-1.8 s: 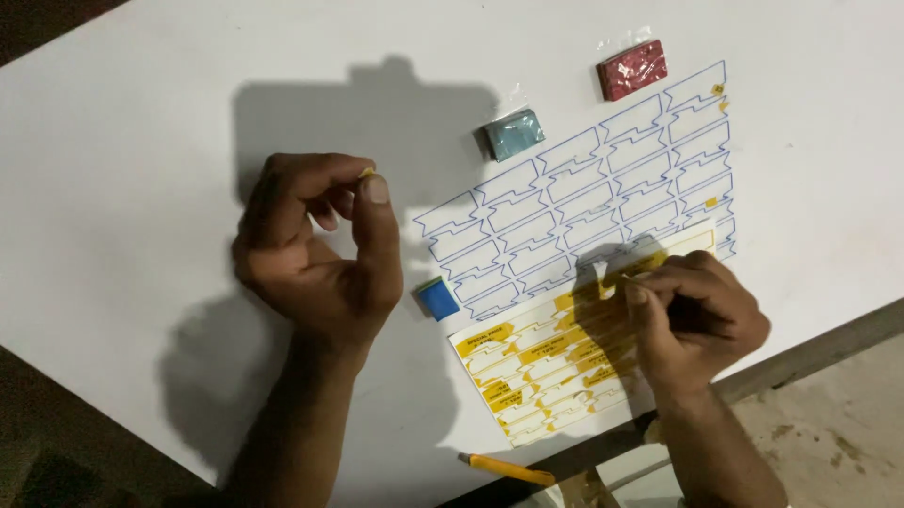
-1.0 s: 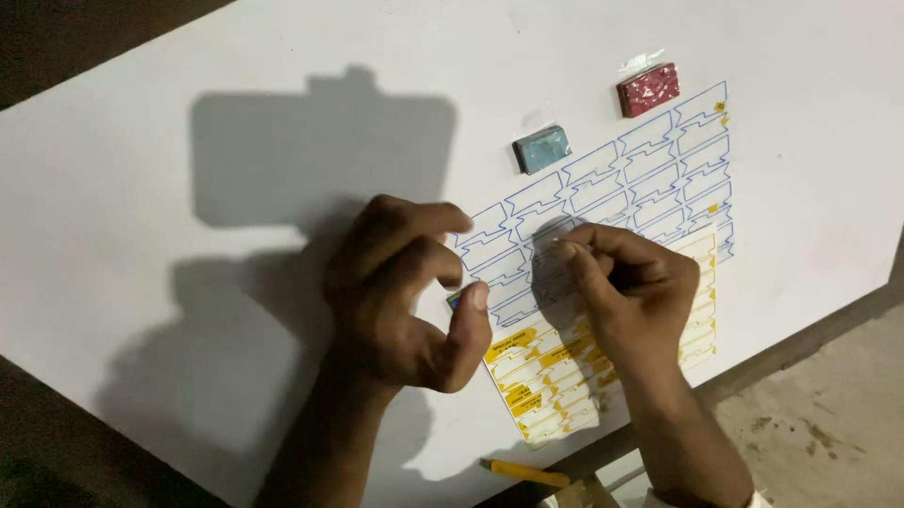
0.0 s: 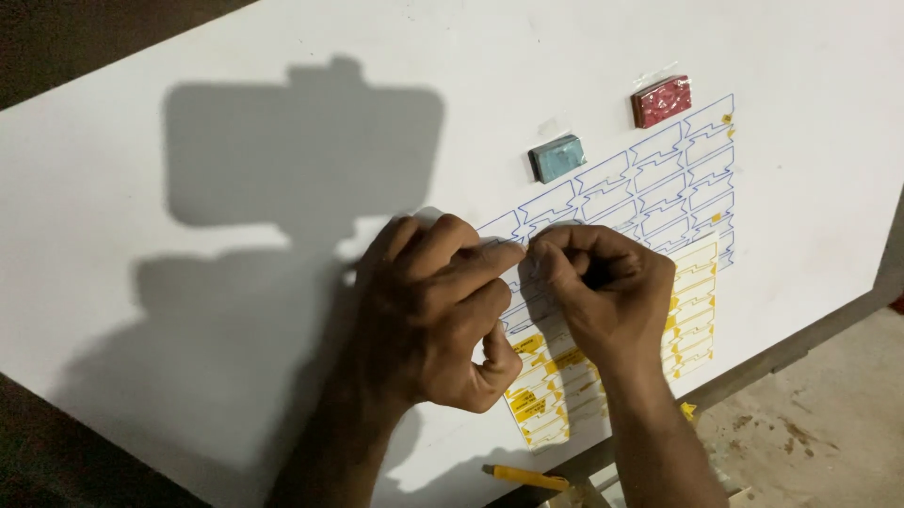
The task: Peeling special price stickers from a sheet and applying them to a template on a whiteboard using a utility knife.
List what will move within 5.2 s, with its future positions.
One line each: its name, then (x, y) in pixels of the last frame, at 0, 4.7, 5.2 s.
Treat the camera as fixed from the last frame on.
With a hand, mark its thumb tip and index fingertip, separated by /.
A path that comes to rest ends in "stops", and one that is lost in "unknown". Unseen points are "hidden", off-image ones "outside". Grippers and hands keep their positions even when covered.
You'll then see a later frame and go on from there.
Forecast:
small yellow sticker piece: (528, 247) (550, 316) (550, 316)
small yellow sticker piece: hidden (542, 384) (540, 366)
left hand: (482, 327)/(480, 309) (496, 400)/(548, 400) (497, 370)/(541, 375)
right hand: (544, 248)/(538, 242) outside/(575, 506) outside/(709, 507)

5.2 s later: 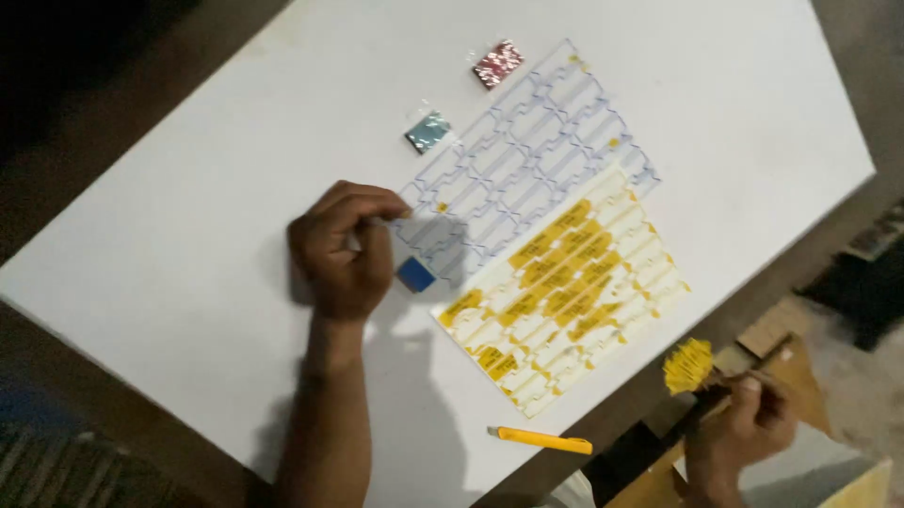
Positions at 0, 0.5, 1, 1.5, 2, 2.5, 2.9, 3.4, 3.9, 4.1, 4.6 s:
yellow utility knife: (542, 440) (542, 440) (542, 440) (542, 440) (542, 440) (542, 440) (542, 440) (542, 440) (528, 434) (526, 436) (567, 427)
small yellow sticker piece: (407, 213) (421, 223) (424, 216) (503, 180) (484, 173) (477, 173) (469, 172) (467, 189) stops
left hand: (365, 216)/(394, 208) (369, 217)/(392, 210) (373, 209)/(383, 201) (364, 201)/(382, 181) (370, 196)/(385, 184) (369, 200)/(387, 186) (369, 205)/(384, 188) (376, 222)/(399, 208) (405, 198)/(385, 226) (413, 203)/(394, 227) (467, 224)/(461, 228)
right hand: (748, 382)/(738, 381) (429, 226)/(425, 202) (421, 220)/(421, 210) (504, 174)/(502, 169) (482, 168)/(477, 166) (466, 158)/(475, 146) (453, 157)/(486, 132) (557, 228)/(577, 231) (536, 445)/(538, 417) (551, 445)/(539, 421) (570, 429)/(567, 408)

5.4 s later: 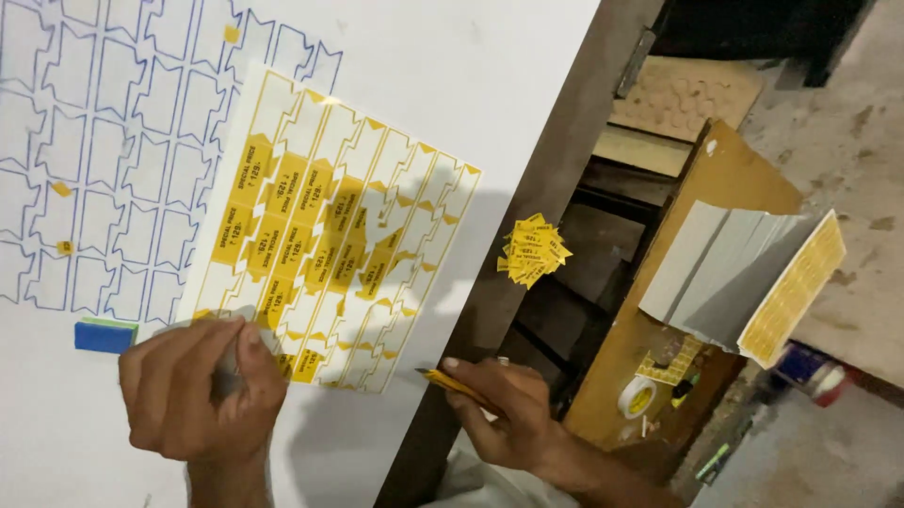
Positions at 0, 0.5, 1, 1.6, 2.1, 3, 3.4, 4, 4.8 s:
yellow utility knife: (460, 388) (592, 270) (541, 223) (545, 227) (505, 240) stops
small yellow sticker piece: hidden hidden hidden (520, 250) (456, 304) (301, 335) (301, 364) (315, 387) (392, 442)
left hand: (241, 328)/(237, 325) (501, 256)/(505, 235) (505, 238)/(503, 226) (510, 261)/(510, 254) (434, 309)/(441, 306) (286, 375)/(252, 333) (290, 380)/(269, 376) (307, 402)/(313, 396) (358, 492)/(343, 456)
right hand: (451, 392)/(450, 361) (579, 275)/(605, 254) (536, 219)/(559, 182) (511, 235)/(554, 172) (510, 252)/(520, 216) (346, 343)/(347, 328) (324, 361)/(320, 350) (360, 415)/(358, 410) (401, 440)/(423, 364)

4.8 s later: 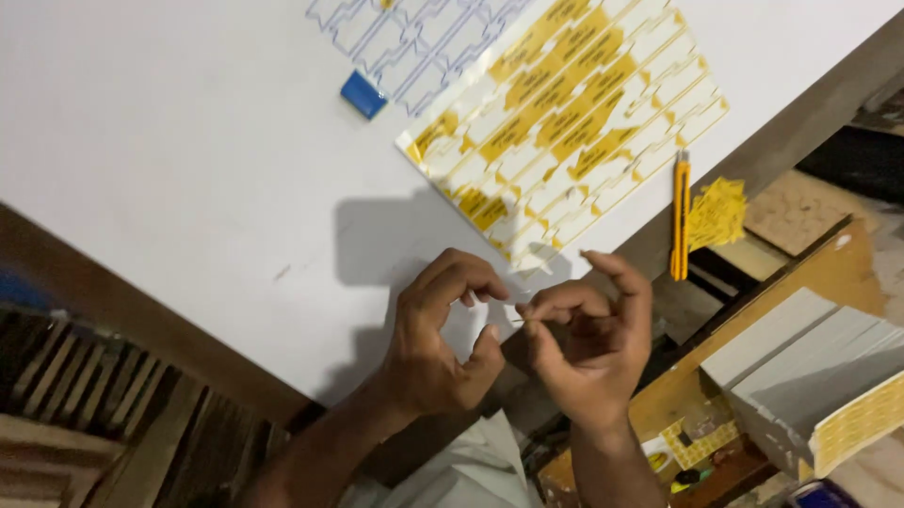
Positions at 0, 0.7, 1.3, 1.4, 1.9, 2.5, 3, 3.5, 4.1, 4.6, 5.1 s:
small yellow sticker piece: (523, 316) (560, 322) (569, 285) (567, 281) (542, 259) (556, 221) (510, 187) (494, 166) (483, 234) (478, 227) (476, 77)
left hand: (484, 334)/(491, 293) (553, 334)/(548, 320) (557, 285)/(557, 274) (540, 280)/(554, 267) (508, 265)/(523, 242) (513, 234)/(536, 209) (463, 200)/(482, 169) (444, 179)/(460, 157) (218, 62)/(196, 76) outside outside
right hand: (529, 320)/(594, 254) (557, 337)/(636, 272) (640, 285)/(790, 247) (704, 233)/(823, 209) (747, 199)/(839, 153) (724, 186)/(745, 170) (527, 208)/(532, 195) (504, 188)/(509, 181) (486, 237)/(487, 222) (490, 232)/(487, 216) (490, 86)/(494, 79)

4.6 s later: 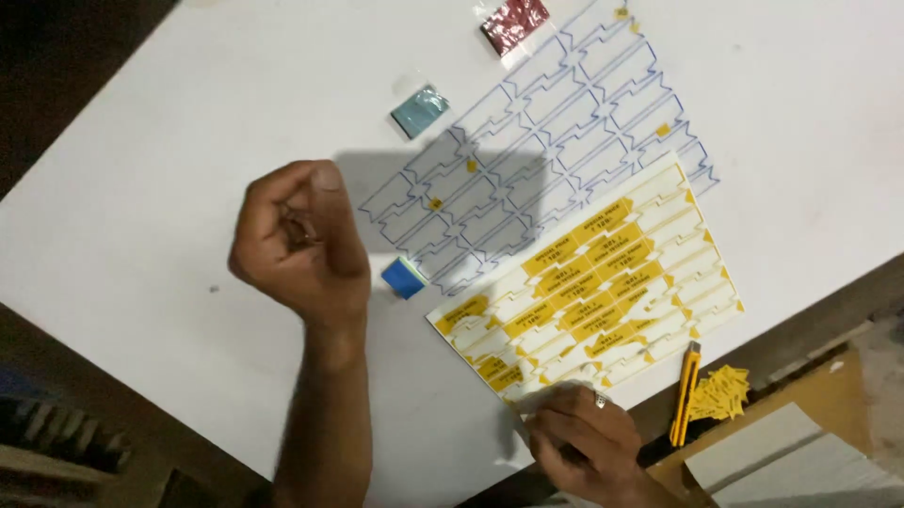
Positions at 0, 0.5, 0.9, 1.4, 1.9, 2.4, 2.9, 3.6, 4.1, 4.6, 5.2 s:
small yellow sticker piece: (525, 419) (556, 312) (503, 196) (502, 198) (506, 195) (502, 197) (508, 199) (503, 197) (495, 196) (482, 188) (489, 189)
left hand: (322, 173)/(322, 174) (320, 168)/(318, 170) (307, 164)/(307, 167) (309, 159)/(306, 162) (302, 153)/(298, 155) (300, 154)/(292, 148) (298, 156)/(290, 151) (305, 158)/(297, 155) (310, 159)/(306, 161) (294, 142)/(290, 142) (282, 148)/(283, 147)
right hand: (535, 422)/(537, 416) (562, 324)/(566, 318) (502, 207)/(492, 210) (497, 198)/(489, 195) (502, 182)/(496, 184) (491, 185)/(487, 188) (498, 194)/(496, 186) (492, 187)/(518, 149) (481, 184)/(519, 145) (471, 176)/(512, 150) (468, 171)/(515, 149)

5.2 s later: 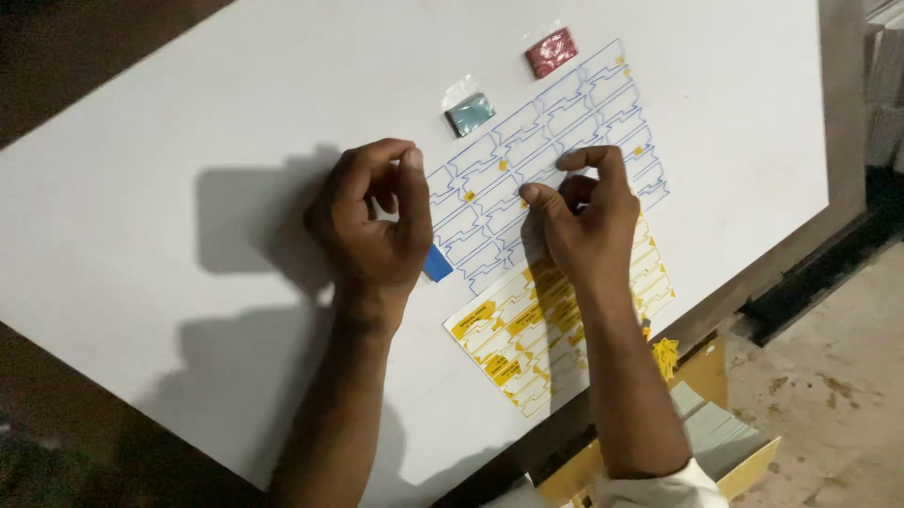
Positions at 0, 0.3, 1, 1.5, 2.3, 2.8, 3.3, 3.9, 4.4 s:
yellow price sticker sheet: (558, 310) (558, 310) (558, 310) (558, 310) (561, 326) (574, 318) (515, 397) (518, 399) (532, 396)
yellow utility knife: (646, 332) (646, 332) (631, 332) (626, 327) (614, 371) (608, 406) (596, 484) (599, 454) (591, 471)
left hand: (412, 152)/(411, 152) (399, 153)/(396, 151) (396, 151)/(385, 186) (439, 170)/(429, 172) (552, 416)/(565, 398) (569, 369)/(597, 326) (517, 459)/(506, 416) (561, 446)/(574, 427) (585, 460)/(583, 444)
right hand: (527, 184)/(564, 169) (507, 220)/(563, 159) (616, 352)/(638, 342) (627, 349)/(656, 325) (624, 384)/(623, 361) (609, 423)/(622, 400) (563, 467)/(572, 459) (607, 451)/(596, 428) (584, 453)/(577, 449)

